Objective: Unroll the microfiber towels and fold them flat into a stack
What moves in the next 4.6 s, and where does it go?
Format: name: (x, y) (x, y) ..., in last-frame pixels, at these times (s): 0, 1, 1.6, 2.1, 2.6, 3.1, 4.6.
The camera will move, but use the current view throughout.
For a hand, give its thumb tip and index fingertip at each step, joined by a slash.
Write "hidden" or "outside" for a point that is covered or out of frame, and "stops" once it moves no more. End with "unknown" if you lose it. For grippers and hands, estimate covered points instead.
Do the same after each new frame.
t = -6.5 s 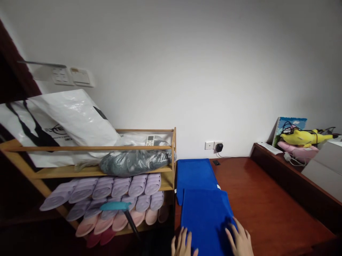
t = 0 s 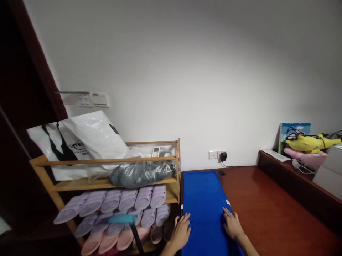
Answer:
folded blue microfiber towel: (208, 237) (222, 254) outside (219, 242) (214, 218) (211, 213) (209, 211)
left hand: (189, 230)/(193, 223) (182, 242)/(181, 247) (186, 223)/(188, 219) (185, 203)/(185, 200) (185, 193)/(185, 191) (188, 179)/(187, 180) (203, 227)/(203, 220)
right hand: (227, 226)/(222, 216) (268, 243)/(265, 237) (273, 225)/(271, 219) (259, 205)/(258, 202) (251, 191)/(250, 189) (236, 179)/(235, 177) (215, 216)/(216, 210)

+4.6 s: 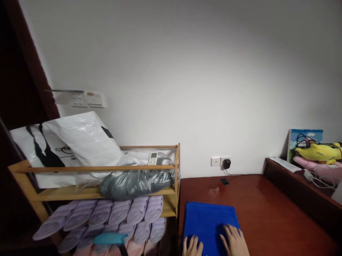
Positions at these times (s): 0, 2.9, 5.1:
folded blue microfiber towel: (212, 230) outside outside
left hand: (204, 250)/(203, 239) outside outside
right hand: (219, 238)/(219, 228) outside unknown

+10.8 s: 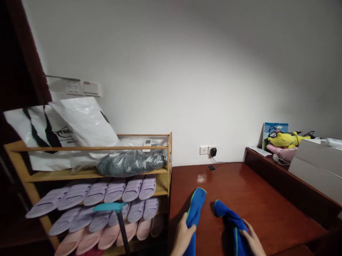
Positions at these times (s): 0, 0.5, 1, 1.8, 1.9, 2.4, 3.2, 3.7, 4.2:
blue towel with green trim: (192, 223) (192, 216) (193, 210) (199, 219) (203, 220) (208, 222) (216, 221) (227, 222) (222, 222)
blue towel with green trim: (236, 228) (262, 196) (259, 193) stops
right hand: (242, 229)/(241, 220) (257, 194)/(259, 184) (244, 214)/(244, 210) (210, 214)/(210, 220) (218, 219)/(219, 222) (204, 221)/(208, 209) (232, 237)/(230, 219) (240, 221)/(242, 214) (231, 225)/(235, 212)

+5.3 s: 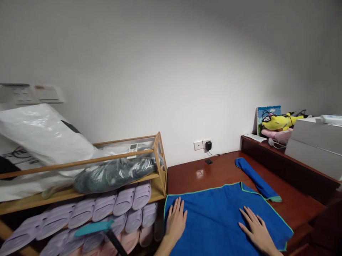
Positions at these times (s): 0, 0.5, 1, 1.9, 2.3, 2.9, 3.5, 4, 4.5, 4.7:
blue towel with green trim: (222, 221) (216, 210) (215, 200) (214, 193) (219, 203) (222, 215) (222, 217) (222, 214) (220, 212) (220, 212)
left hand: (185, 212)/(183, 200) (185, 209)/(183, 198) (184, 208)/(182, 196) (187, 202)/(183, 193) (185, 200)/(183, 191) (188, 242)/(186, 224) (191, 253)/(188, 232) (188, 236)/(185, 219) (189, 232)/(186, 214) (188, 218)/(184, 205)
right hand: (241, 223)/(240, 209) (248, 195)/(248, 187) (243, 182)/(244, 178) unknown

